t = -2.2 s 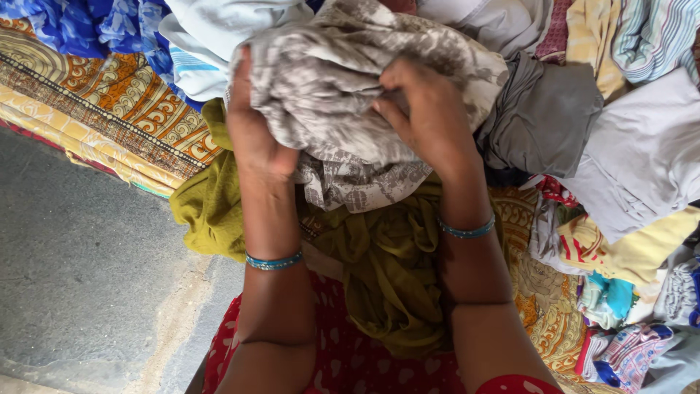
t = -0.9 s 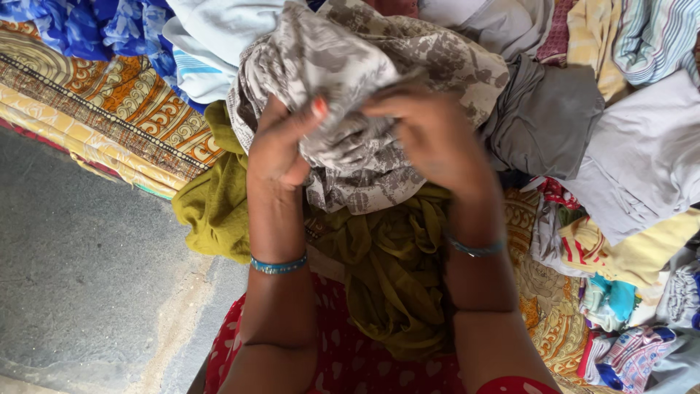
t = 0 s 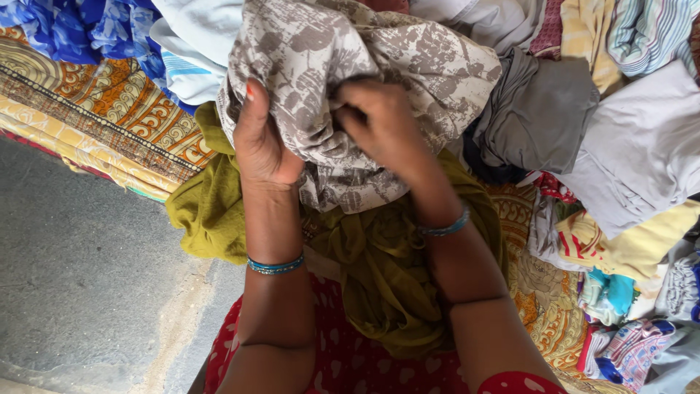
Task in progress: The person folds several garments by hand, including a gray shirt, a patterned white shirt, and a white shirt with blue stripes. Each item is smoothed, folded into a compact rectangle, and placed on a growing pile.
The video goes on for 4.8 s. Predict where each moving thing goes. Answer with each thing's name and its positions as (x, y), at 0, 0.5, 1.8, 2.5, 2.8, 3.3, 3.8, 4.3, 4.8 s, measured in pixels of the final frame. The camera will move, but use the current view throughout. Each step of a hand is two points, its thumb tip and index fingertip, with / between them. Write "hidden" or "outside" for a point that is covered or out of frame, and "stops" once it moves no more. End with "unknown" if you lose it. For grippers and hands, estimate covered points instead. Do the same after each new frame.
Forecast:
white T-shirt with gray-brown print: (345, 74) (388, 83) (366, 104) (370, 100) (366, 105) (380, 102) (372, 108) (374, 100) (364, 84)
left hand: (251, 87)/(279, 52) (284, 66)/(267, 41) (309, 93)/(317, 72) (339, 101)/(331, 74) (335, 104)/(333, 97) (299, 92)/(310, 108) (344, 91)/(343, 77) (290, 58)/(268, 48) (411, 146)/(417, 140)
right hand: (346, 109)/(340, 107) (602, 35)/(597, 27) (402, 90)/(407, 73) (475, 59)/(473, 66) (456, 71)/(457, 46) (538, 30)/(529, 17) (487, 63)/(483, 18) (494, 46)/(484, 22) (514, 38)/(503, 17)

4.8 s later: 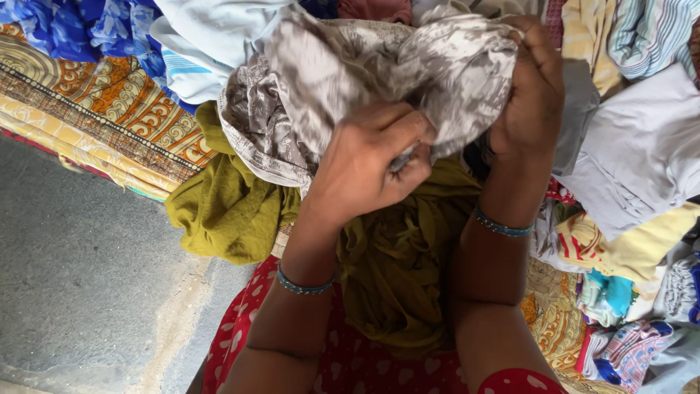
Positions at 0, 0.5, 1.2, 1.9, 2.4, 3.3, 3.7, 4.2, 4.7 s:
white T-shirt with gray-brown print: (366, 85) (342, 99) (348, 102) (345, 105) (362, 104) (369, 98) (382, 103) (390, 102) (385, 93)
left hand: (413, 147)/(419, 141) (413, 138)/(410, 111) (385, 115)/(382, 98) (336, 99)/(335, 93) (317, 98)/(313, 100) (383, 111)/(392, 89) (352, 95)/(350, 86) (371, 102)/(370, 94) (402, 149)/(410, 151)
right hand: (516, 41)/(505, 19) (404, 121)/(392, 112) (371, 219)/(357, 216) (381, 126)/(395, 100) (510, 34)/(547, 3) (374, 91)/(368, 71) (422, 54)/(419, 33) (433, 43)/(433, 20) (450, 45)/(451, 22)

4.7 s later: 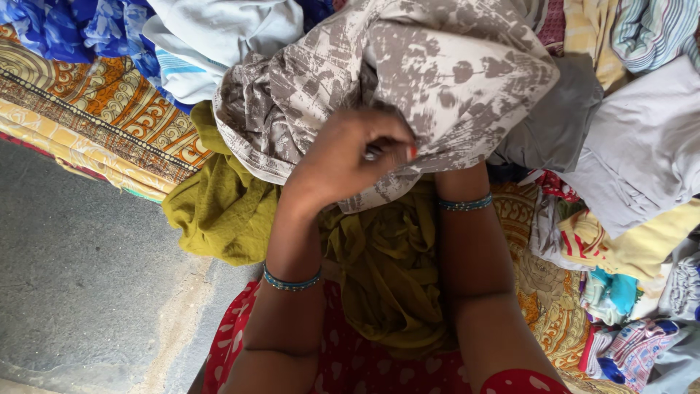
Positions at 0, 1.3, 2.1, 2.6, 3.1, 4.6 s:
white T-shirt with gray-brown print: (383, 88) (373, 100) (377, 99) (355, 101) (346, 104) (360, 107)
left hand: (401, 145)/(409, 147) (208, 69)/(207, 38) (379, 91)/(370, 61) (269, 54)/(273, 52) (272, 65)/(267, 48) (289, 56)/(292, 59)
right hand: (450, 37)/(451, 13) (471, 38)/(470, 6) (474, 57)/(471, 22) (458, 87)/(441, 47) (382, 81)/(388, 75) (463, 57)/(440, 47)

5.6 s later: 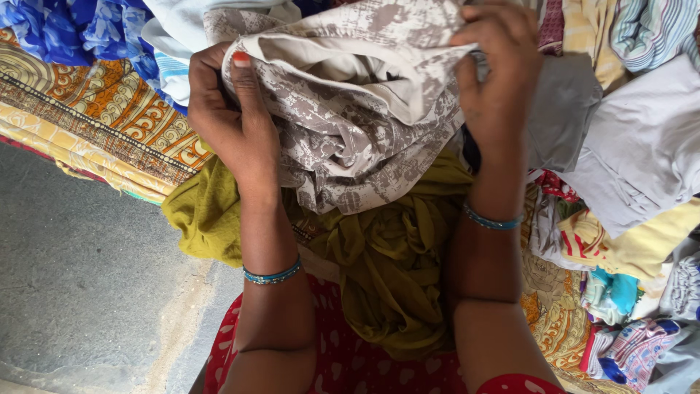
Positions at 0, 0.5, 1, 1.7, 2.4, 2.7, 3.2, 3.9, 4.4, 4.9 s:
white T-shirt with gray-brown print: (352, 107) (356, 113) (351, 107) (346, 106) (351, 110) (342, 107) (345, 104) (348, 115) (339, 94) (338, 95)
left hand: (238, 54)/(242, 58) (273, 68)/(261, 56) (330, 69)/(334, 69) (285, 70)/(274, 28) (304, 63)/(297, 34) (313, 78)/(303, 81) (337, 129)/(319, 110) (275, 58)/(270, 60) (354, 69)/(343, 65) (364, 76)/(360, 63)
right hand: (460, 45)/(456, 33) (446, 46)/(462, 39) (396, 76)/(408, 46) (386, 76)/(387, 60) (433, 78)/(442, 68) (360, 107)/(383, 83) (365, 100)/(375, 80) (421, 51)/(436, 57) (369, 66)/(384, 77) (379, 61)/(385, 51)

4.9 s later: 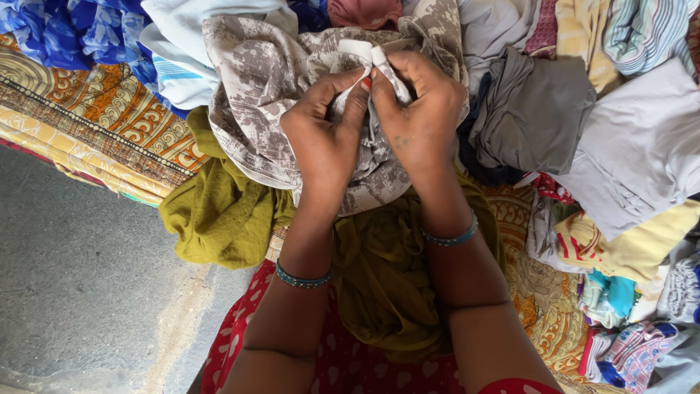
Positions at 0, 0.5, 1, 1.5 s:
left hand: (364, 86)/(360, 74) (366, 88)/(363, 71) (347, 86)/(322, 71) (300, 79)/(281, 41)
right hand: (378, 72)/(384, 62) (382, 75)/(381, 62) (366, 110)/(362, 80) (423, 88)/(421, 69)

